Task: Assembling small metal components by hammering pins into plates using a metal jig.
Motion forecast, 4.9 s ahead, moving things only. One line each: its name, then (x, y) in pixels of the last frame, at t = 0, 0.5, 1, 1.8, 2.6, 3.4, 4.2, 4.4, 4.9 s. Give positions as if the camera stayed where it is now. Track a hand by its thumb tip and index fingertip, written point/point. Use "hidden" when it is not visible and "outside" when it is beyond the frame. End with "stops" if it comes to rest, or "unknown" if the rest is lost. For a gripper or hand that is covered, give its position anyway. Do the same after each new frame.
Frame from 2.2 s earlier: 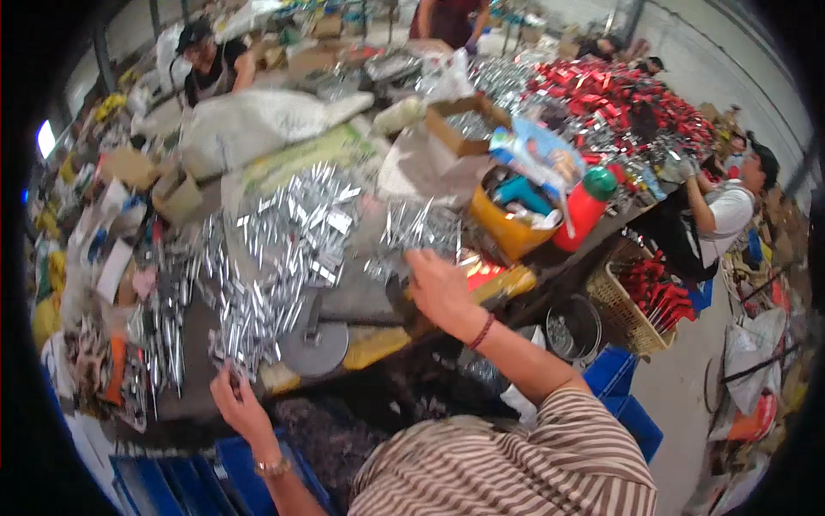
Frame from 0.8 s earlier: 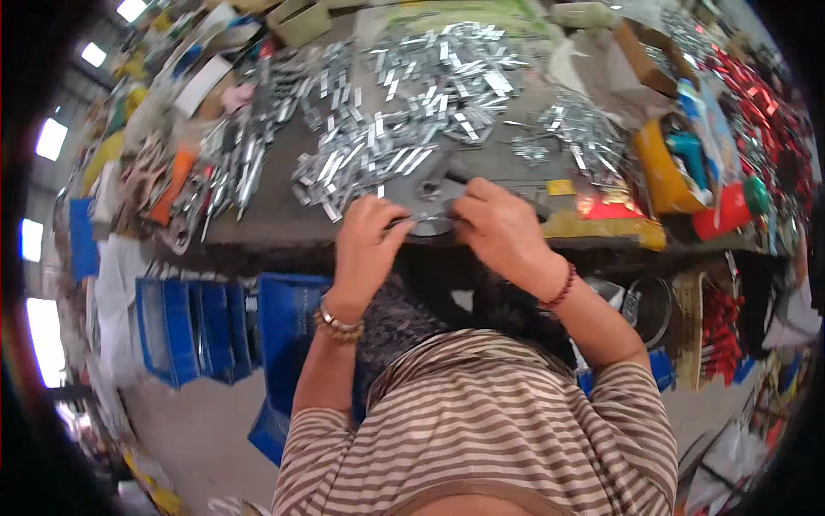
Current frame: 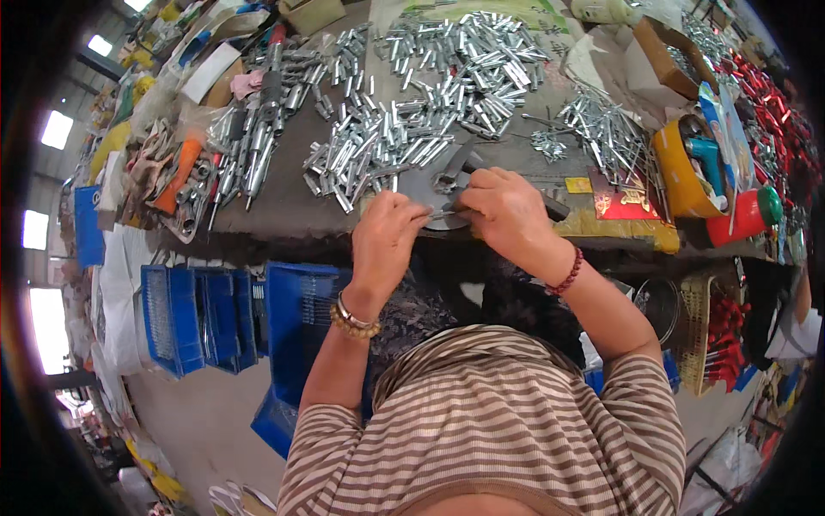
black-handled hammer: (474, 172) (474, 172) (474, 172) (474, 172) (476, 194) (487, 187) stops
silver metal sleeve: (428, 214) (428, 216) (432, 217) (432, 214) (433, 213) (435, 217) (370, 227) (317, 281) (319, 334)
thin metal rod: (451, 213) (468, 213) (470, 214) (453, 212) (469, 211) (466, 222) (401, 265) (347, 299) (337, 340)
left hand: (420, 221)/(422, 212) (420, 222)/(420, 213) (424, 223)/(423, 214) (422, 221)/(420, 215) (423, 221)/(421, 210) (425, 224)/(424, 211) (376, 247)/(356, 228) (325, 286)/(312, 278) (318, 332)/(313, 332)
right hand: (471, 212)/(468, 209) (556, 168)/(557, 159) (549, 173)/(554, 160) (452, 209)/(430, 174) (523, 212)/(506, 189) (490, 230)/(487, 220) (477, 243)/(473, 216) (505, 203)/(501, 181) (510, 192)/(506, 176)

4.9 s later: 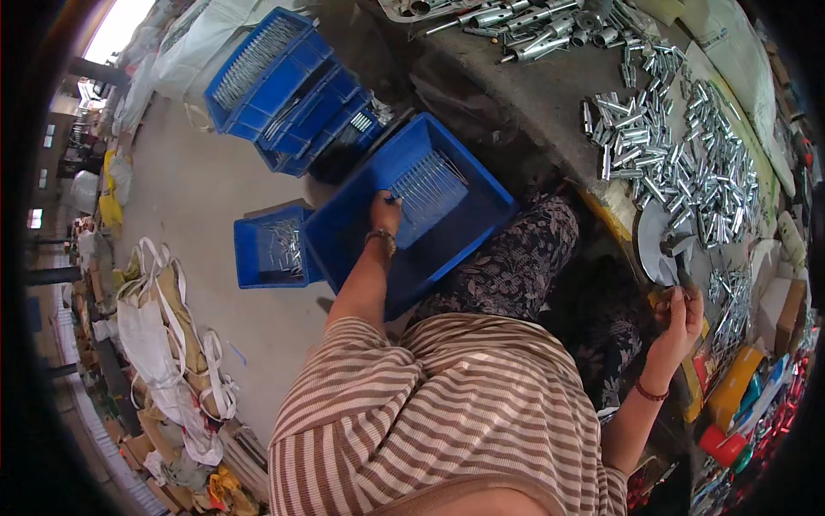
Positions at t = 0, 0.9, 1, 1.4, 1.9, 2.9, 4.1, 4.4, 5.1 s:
silver metal sleeve: hidden hidden hidden (664, 205) (636, 233) (633, 243) (637, 251) stops
thin metal rod: hidden hidden hidden (713, 358) (712, 319) (652, 270) (654, 280) (656, 277) (651, 266)
left hand: (396, 199)/(391, 195) (678, 223)/(678, 211) (675, 220)/(674, 208) (666, 217)/(669, 208) (624, 238)/(630, 228) (627, 246)/(631, 236) (628, 248)/(635, 242) stops
right hand: (679, 292)/(683, 277) (654, 289)/(655, 275) (654, 292)/(655, 278) (708, 359)/(716, 356) (699, 337)/(706, 331) (656, 287)/(664, 284) (704, 307)/(710, 308) (681, 289)/(691, 288) (655, 268)/(664, 264)

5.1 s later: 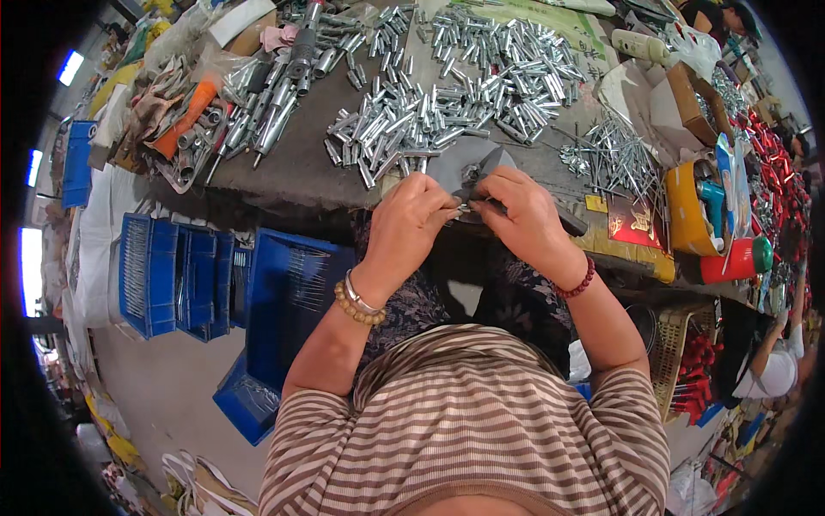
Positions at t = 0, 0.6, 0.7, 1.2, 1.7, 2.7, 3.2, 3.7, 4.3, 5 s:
black-handled hammer: (496, 165) (513, 182) (514, 189) (506, 199) (497, 187) stops
silver metal sleeve: (459, 206) (459, 207) (459, 207) (458, 207) (457, 206) (410, 206) (305, 311) hidden hidden hidden
thin metal rod: (474, 209) (496, 212) (496, 211) (485, 207) (489, 206) (430, 254) (328, 320) hidden hidden hidden
left hand: (451, 214)/(447, 206) (448, 213)/(447, 203) (449, 213)/(446, 203) (449, 215)/(447, 204) (446, 211)/(445, 202) (417, 229)/(394, 198) (314, 308)/(303, 306) (298, 301)/(287, 304) (382, 187)/(356, 157) (364, 193)/(364, 177)
right hand: (479, 207)/(485, 196) (535, 208)/(535, 187) (537, 215)/(534, 193) (536, 230)/(521, 221) (522, 210)/(517, 189) (483, 257)/(486, 229) (532, 205)/(529, 189) (528, 210)/(522, 200) (514, 231)/(507, 222) (608, 198)/(610, 190)

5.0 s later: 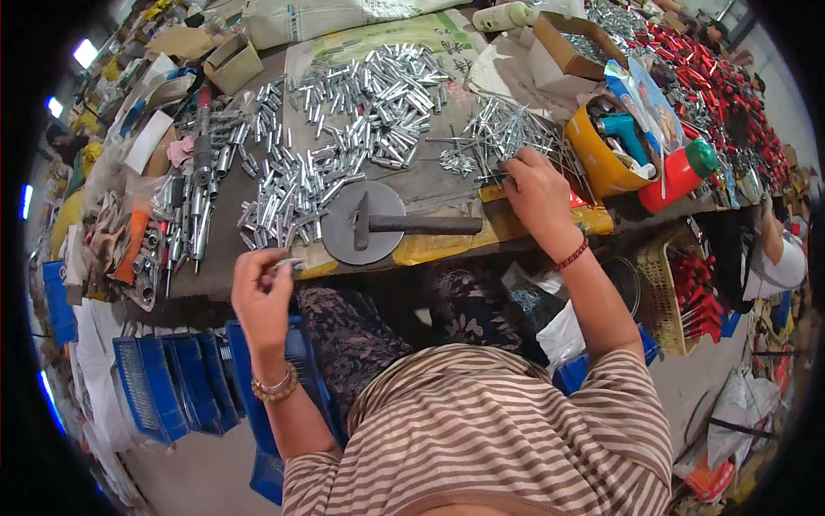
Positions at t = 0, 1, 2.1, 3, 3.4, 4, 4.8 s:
black-handled hammer: (406, 224) (406, 224) (406, 224) (406, 224) (406, 224) (392, 223) (376, 220)
silver metal sleeve: (286, 264) (355, 249) (361, 250) (360, 257) (364, 252) (355, 254) (344, 258)
left hand: (282, 269)/(277, 255) (356, 258)/(350, 248) (354, 258)/(351, 251) (353, 262)/(349, 255) (356, 259)/(353, 251) (353, 255)/(350, 251) (346, 265)/(343, 262)
right hand: (510, 181)/(508, 172) (406, 238)/(405, 230) (406, 243)/(399, 238) (470, 178)/(477, 172) (391, 240)/(393, 229) (379, 243)/(378, 239) (410, 230)/(405, 216)

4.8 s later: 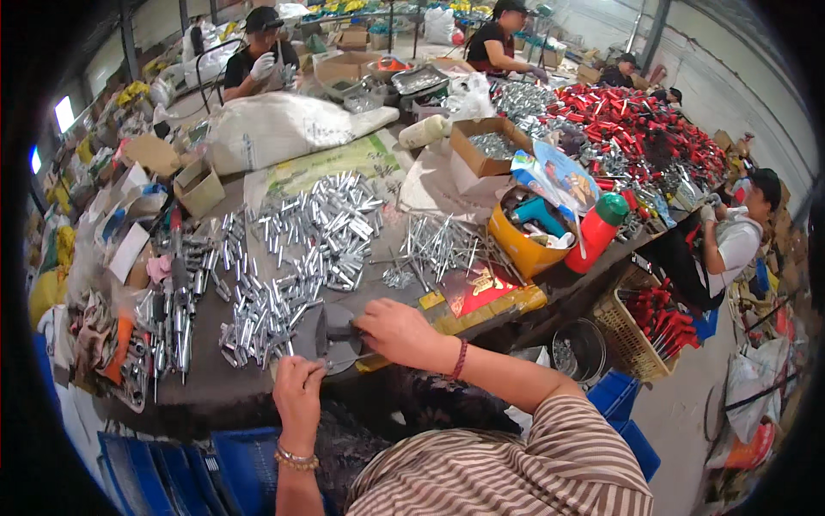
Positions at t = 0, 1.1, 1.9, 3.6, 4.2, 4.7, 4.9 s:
black-handled hammer: (342, 332) (354, 354) (350, 337) (357, 316) stops
silver metal sleeve: (318, 365) (332, 355) (332, 359) (316, 365) (288, 490) hidden hidden
thin metal rod: hidden (360, 330) (352, 348) (344, 389) (311, 490) hidden hidden
left hand: (321, 372)/(318, 369) (327, 363)/(323, 356) (326, 367)/(320, 363) (322, 376)/(305, 359) (294, 482)/(284, 486) (277, 475)/(267, 480) (235, 449)/(232, 452)
right hand: (371, 337)/(366, 325) (391, 358)/(368, 351) (382, 357)/(368, 351) (360, 405)/(358, 394) (384, 331)/(376, 313) (379, 338)/(372, 328) (377, 350)/(376, 349)

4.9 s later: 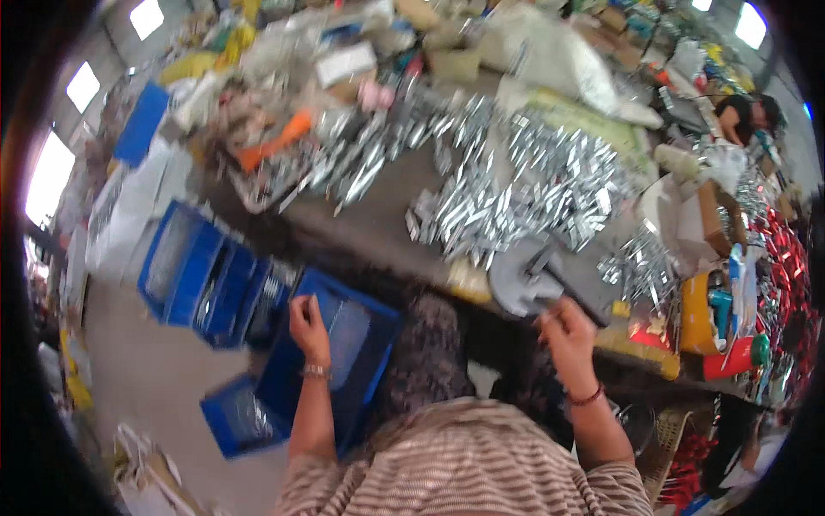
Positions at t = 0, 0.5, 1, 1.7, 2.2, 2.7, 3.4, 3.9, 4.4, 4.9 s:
silver metal sleeve: hidden (452, 249) (453, 254) (510, 290) (505, 291) (508, 292) (500, 294) (502, 286) (504, 294) (507, 287)
thin metal rod: hidden hidden hidden hidden (538, 299) (531, 299) (518, 300) (532, 292) stops
left hand: (318, 299)/(311, 299) (458, 259)/(453, 245) (462, 263)/(458, 256) (503, 296)/(499, 287) (498, 294)/(497, 285) (498, 294)/(503, 285) (490, 296)/(497, 287) (493, 290)/(500, 281) (495, 298)/(498, 289) (496, 291)/(494, 288)
right hand: (545, 316)/(544, 314) (533, 317)/(530, 307) (539, 332)/(541, 321) (628, 276)/(637, 258) (549, 304)/(551, 300) (548, 308)/(552, 303) (533, 304)/(538, 298) (608, 280)/(613, 274) (601, 282)/(608, 278) (531, 284)/(533, 277)

